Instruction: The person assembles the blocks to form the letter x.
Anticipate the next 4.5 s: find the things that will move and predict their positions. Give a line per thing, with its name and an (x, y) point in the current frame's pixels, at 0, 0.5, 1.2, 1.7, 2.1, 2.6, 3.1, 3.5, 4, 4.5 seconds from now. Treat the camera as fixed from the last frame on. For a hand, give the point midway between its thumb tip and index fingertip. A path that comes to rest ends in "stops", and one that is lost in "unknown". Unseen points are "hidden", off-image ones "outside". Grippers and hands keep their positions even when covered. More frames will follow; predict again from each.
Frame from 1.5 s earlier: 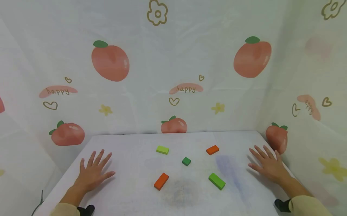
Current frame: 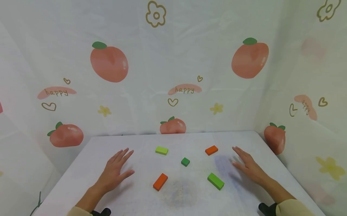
left hand: (131, 162) (138, 157) (150, 153) (158, 154) (166, 155) (173, 154) (181, 158) (183, 161) stops
right hand: (232, 157) (226, 154) (221, 152) (219, 157) (215, 163) (212, 169) (211, 174) (211, 179) (211, 181) (212, 183)

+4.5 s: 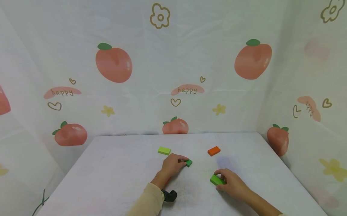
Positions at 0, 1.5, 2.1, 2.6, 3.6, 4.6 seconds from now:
green rectangular block: (219, 182) (213, 171) (211, 166) (208, 166) (200, 168) (196, 167)
right hand: (214, 183) (211, 173) (208, 168) (205, 168) (196, 170) (193, 169)

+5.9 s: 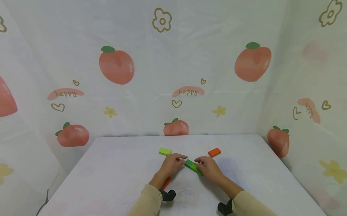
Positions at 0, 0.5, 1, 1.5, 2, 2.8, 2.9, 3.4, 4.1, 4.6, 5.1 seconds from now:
orange rectangular block: (165, 183) (165, 183) (165, 183) (165, 183) (165, 183) (165, 183) (165, 183) (165, 182) (166, 182) (168, 176) (170, 172)
left hand: (185, 161) (182, 160) (179, 162) (176, 165) (173, 170) (170, 178) (170, 179) (169, 183) (168, 183) (170, 175) (171, 170)

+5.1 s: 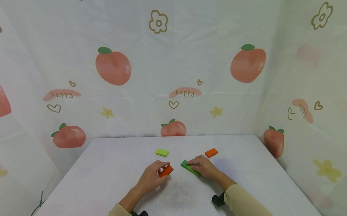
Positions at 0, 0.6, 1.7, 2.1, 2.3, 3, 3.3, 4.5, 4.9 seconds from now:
orange rectangular block: (165, 172) (168, 169) (175, 171) (178, 170) (178, 170) stops
left hand: (168, 171) (170, 169) (178, 171) (180, 172) (181, 172) stops

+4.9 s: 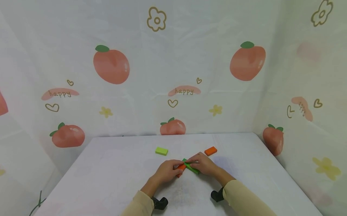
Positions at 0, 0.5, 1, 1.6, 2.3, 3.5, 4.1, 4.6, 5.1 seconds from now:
right hand: (186, 165) (186, 163) (189, 156) (195, 152) (200, 156) (206, 156) stops

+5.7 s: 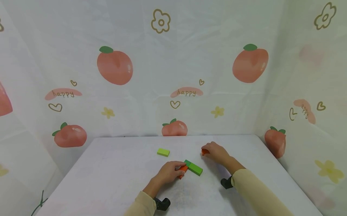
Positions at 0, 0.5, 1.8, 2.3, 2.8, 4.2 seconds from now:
orange rectangular block: (206, 152) (202, 152) (195, 157) (193, 158) stops
right hand: (202, 154) (199, 155) (192, 159) (191, 161) (193, 161) (189, 160)

